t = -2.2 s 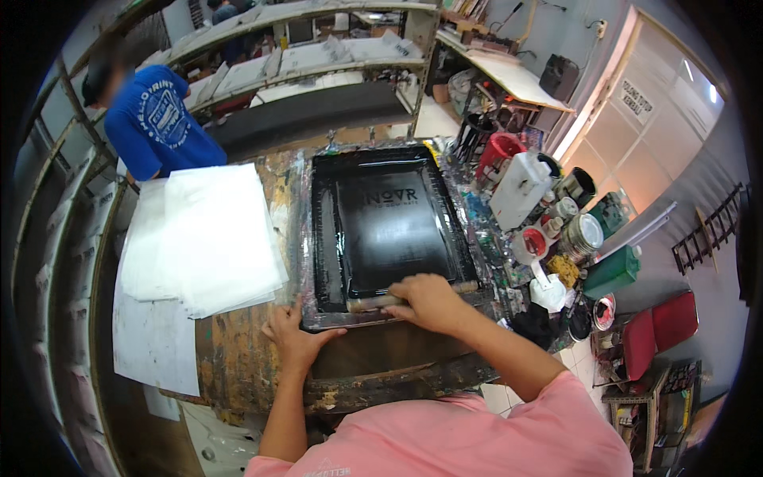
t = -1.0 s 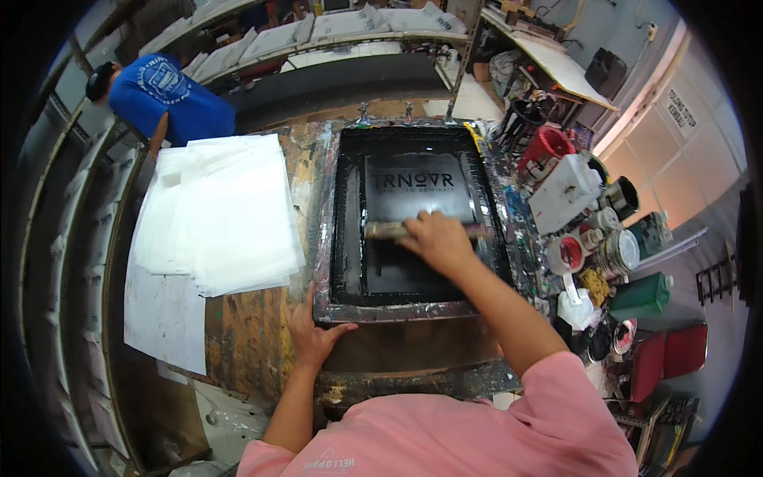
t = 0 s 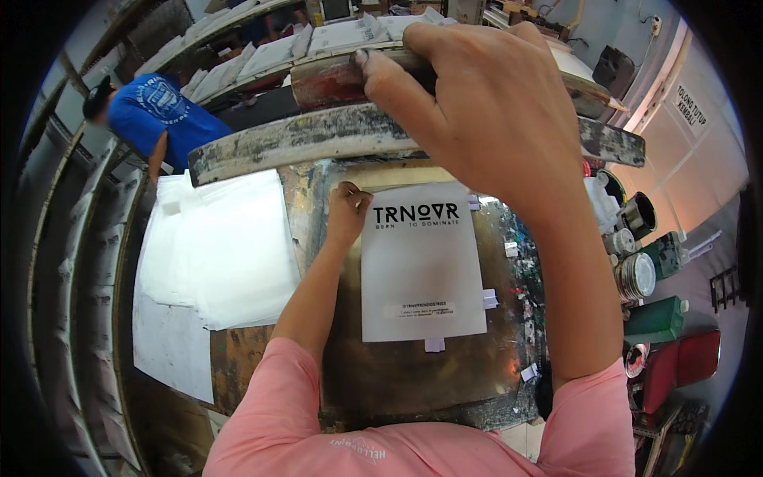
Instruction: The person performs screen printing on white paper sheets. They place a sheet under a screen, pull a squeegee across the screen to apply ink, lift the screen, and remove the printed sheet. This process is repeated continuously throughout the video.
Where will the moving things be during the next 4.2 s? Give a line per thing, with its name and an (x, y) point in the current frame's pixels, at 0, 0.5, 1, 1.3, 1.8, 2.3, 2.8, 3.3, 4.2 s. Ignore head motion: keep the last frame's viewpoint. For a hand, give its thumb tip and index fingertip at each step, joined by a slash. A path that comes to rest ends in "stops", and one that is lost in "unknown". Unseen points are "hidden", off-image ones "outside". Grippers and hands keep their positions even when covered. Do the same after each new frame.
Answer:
wooden squeegee: (441, 74) (422, 128) (435, 137) (442, 143) (380, 137) (465, 132) (441, 336) (420, 213) (452, 320)
screen printing frame: (411, 134) (381, 187) (398, 188) (412, 190) (417, 189) (429, 183) (422, 257) (418, 255) (417, 261)
white paper sheet: (421, 262) (324, 279) (221, 281) (221, 281) (221, 281) (221, 281) hidden hidden hidden
white paper sheet: hidden hidden (238, 247) (341, 266) (423, 265) (422, 294) hidden hidden (391, 354)
left hand: (368, 196)/(365, 189) (239, 289)/(242, 292) (297, 316)/(262, 273) (424, 351)/(401, 288) (491, 372)/(480, 307) (440, 314)/(408, 270) (360, 360)/(320, 322) (359, 378)/(318, 333) (340, 339)/(300, 300)
right hand: (374, 66)/(425, 63) (409, 129)/(441, 108) (402, 138)/(432, 108) (371, 122)/(448, 154) (362, 132)/(464, 175) (378, 132)/(427, 92) (413, 351)/(422, 333) (399, 230)/(404, 213) (419, 330)/(436, 307)

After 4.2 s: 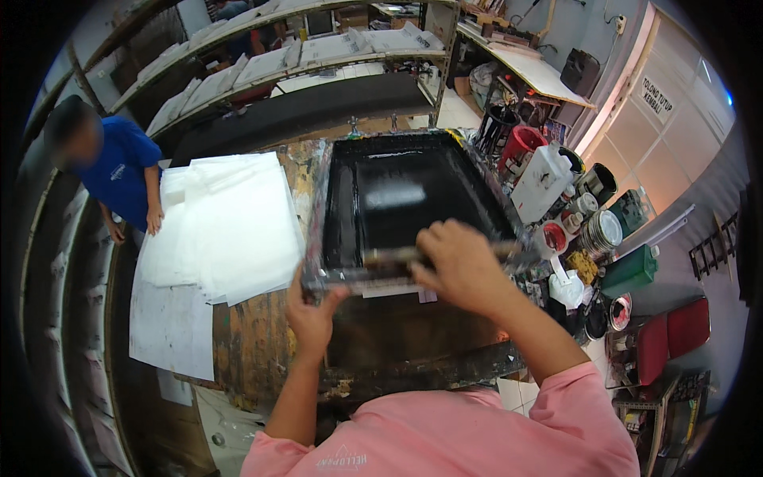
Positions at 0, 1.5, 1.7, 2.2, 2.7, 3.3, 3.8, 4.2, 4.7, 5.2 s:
wooden squeegee: (441, 254) (423, 128) (426, 135) (381, 100) (411, 102) (433, 295) (405, 174) (407, 195) (438, 200) (417, 67)
screen printing frame: (408, 209) (404, 165) (411, 171) (398, 132) (408, 130) (407, 224) (406, 226) (401, 223) (411, 191) (401, 101)
white paper sheet: (391, 290) (245, 282) (222, 276) (222, 276) (222, 276) hidden hidden hidden hidden hidden
white paper sheet: hidden hidden (275, 229) (413, 233) (417, 224) hidden hidden hidden (416, 266) (409, 228)
left hand: (345, 284)/(306, 257) (179, 300)/(174, 306) (289, 280)/(256, 248) (473, 316)/(453, 259) (445, 274)/(415, 231) (360, 330)/(322, 293) (361, 341)/(317, 298) (359, 331)/(314, 291) (329, 248)/(277, 222) (357, 180)/(354, 171)
right hand: (414, 265)/(427, 244) (398, 131)/(422, 121) (396, 127)/(418, 114) (385, 85)/(427, 118) (379, 79)/(418, 96) (408, 313)/(412, 289) (383, 184)/(394, 175) (386, 207)/(395, 194) (403, 212)/(422, 191) (379, 65)/(413, 74)

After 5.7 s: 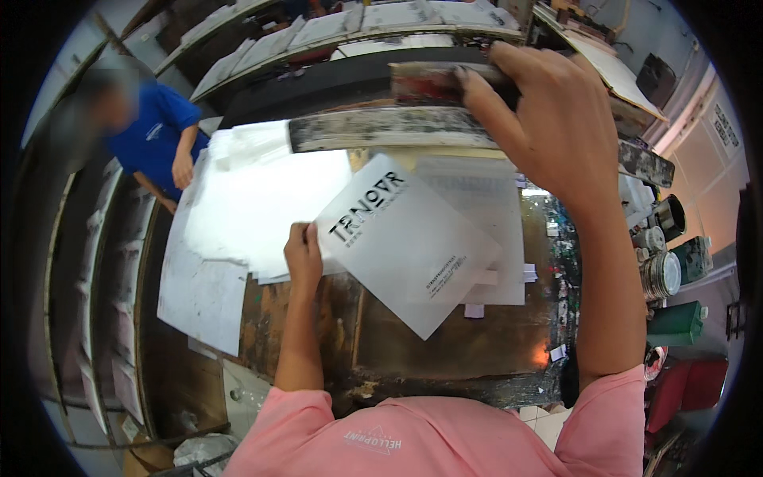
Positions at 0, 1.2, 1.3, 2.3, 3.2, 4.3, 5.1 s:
wooden squeegee: (501, 86) (446, 62) (447, 60) (523, 99) (463, 84) (478, 308) (467, 151)
screen printing frame: (477, 129) (475, 114) (477, 115) (490, 135) (494, 132) (469, 225) (461, 224)
white paper sheet: (405, 244) (388, 215) (388, 215) (388, 215) hidden hidden hidden
white paper sheet: hidden (496, 227) (497, 225) (482, 263) (498, 240) hidden hidden
white paper sheet: hidden (428, 206) (430, 207) (412, 214) (363, 217) stops
left hand: (311, 222)/(310, 224) (506, 356)/(511, 287) (507, 356)/(512, 288) (344, 197)/(331, 190) (506, 333)/(501, 265) (398, 325)/(363, 282) (395, 338)/(351, 285)
right hand: (469, 81)/(505, 74) (464, 62)/(517, 111) (465, 62)/(519, 111) (461, 86)/(496, 81) (457, 52)/(521, 115) (448, 320)/(460, 302) (441, 157)/(454, 149)

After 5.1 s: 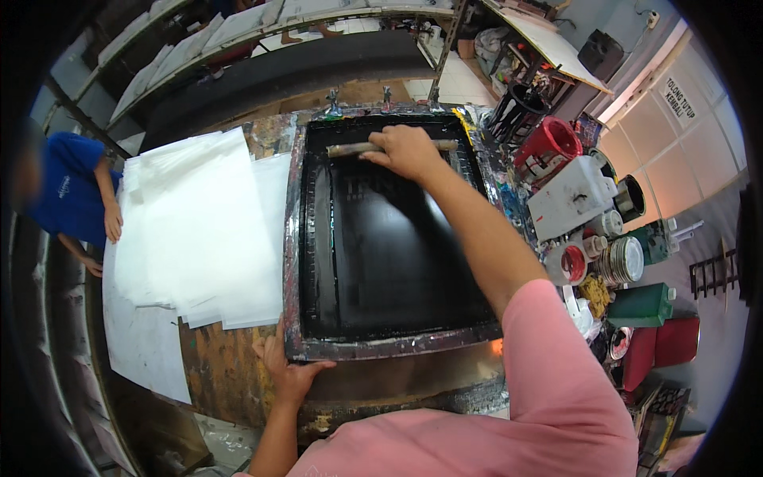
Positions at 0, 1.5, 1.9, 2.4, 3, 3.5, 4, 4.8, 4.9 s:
wooden squeegee: (391, 148) (447, 26) (439, 123) (459, 137) (338, 81) (457, 97) (422, 324) (390, 137) (392, 146)
screen printing frame: (391, 233) (407, 97) (394, 181) (418, 196) (363, 157) (424, 157) (400, 237) (394, 229) (395, 232)
white paper sheet: hidden (370, 257) (228, 306) (173, 343) (173, 343) (173, 343) hidden hidden hidden
white paper sheet: (265, 238) (265, 238) (265, 238) (285, 244) (409, 251) (411, 262) hidden hidden hidden
left hand: (338, 365)/(281, 317) (264, 186)/(263, 194) (159, 300)/(155, 305) (326, 265)/(318, 246) (473, 348)/(450, 274) (447, 315)/(422, 259) (339, 348)/(293, 307) (337, 367)/(280, 319) (336, 365)/(280, 318)
right hand: (362, 158)/(377, 146) outside/(454, 58) (360, 122)/(424, 91) (347, 89)/(427, 110) (341, 30)/(452, 119) (339, 40)/(452, 102) (393, 340)/(404, 321) (361, 149)/(376, 137) (363, 158)/(379, 145)

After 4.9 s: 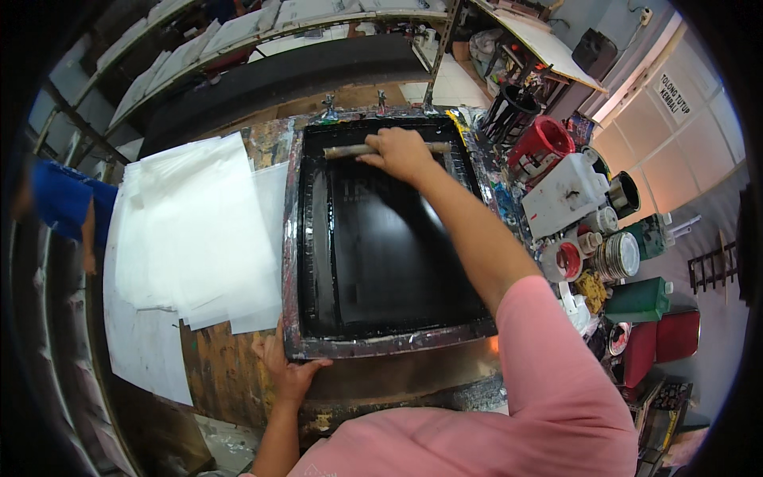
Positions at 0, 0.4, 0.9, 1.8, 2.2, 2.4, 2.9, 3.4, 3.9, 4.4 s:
wooden squeegee: (387, 149) (421, 310) (442, 89) (417, 109) (444, 116) (438, 122) (276, 69) (442, 130) (414, 322) (390, 159)
screen printing frame: (391, 233) (399, 240) (406, 158) (380, 175) (396, 179) (404, 174) (349, 140) (413, 192) (395, 234) (390, 232)
white paper sheet: hidden hidden (408, 285) (246, 318) (177, 360) (177, 360) (177, 360) (177, 360) hidden hidden
white paper sheet: (268, 244) (268, 244) (268, 244) (268, 244) (287, 244) (344, 245) (401, 247) (402, 268) stops
left hand: (335, 364)/(280, 319) (330, 344)/(280, 305) (303, 177)/(290, 157) (171, 321)/(173, 325) (345, 336)/(313, 280) (422, 344)/(397, 278) (457, 356)/(443, 288) (348, 281)/(285, 233) (335, 355)/(291, 311) (336, 369)/(283, 320)
right hand: (359, 161)/(374, 148) (385, 317)/(402, 298) (341, 74)/(408, 75) (365, 99)/(406, 57) (334, 104)/(393, 58) (338, 44)/(430, 123) (313, 1)/(429, 88) (352, 138)/(405, 83) (388, 340)/(392, 316) (359, 171)/(373, 158)

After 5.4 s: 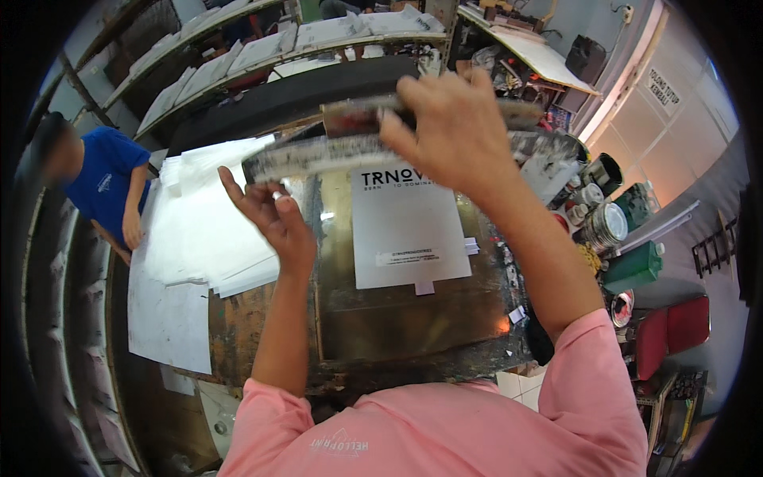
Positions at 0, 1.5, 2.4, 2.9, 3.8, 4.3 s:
wooden squeegee: (429, 116) (414, 98) (362, 56) (426, 79) (423, 264) (398, 138)
screen printing frame: (411, 149) (396, 136) (391, 97) (406, 115) (406, 219) (407, 222)
white paper sheet: (409, 224) (237, 270) (337, 185) (337, 185) hidden hidden
white paper sheet: hidden (237, 203) (416, 206) (407, 219) hidden hidden
left hand: (292, 191)/(242, 175) (190, 292)/(179, 296) (469, 325)/(457, 262) (468, 321)/(460, 262) (352, 325)/(314, 293) (355, 331)/(310, 295)
right hand: (386, 125)/(415, 112) (388, 103)/(410, 75) (360, 53)/(420, 92) (363, 58)/(413, 88) (404, 279)/(404, 253) (373, 148)/(386, 141)

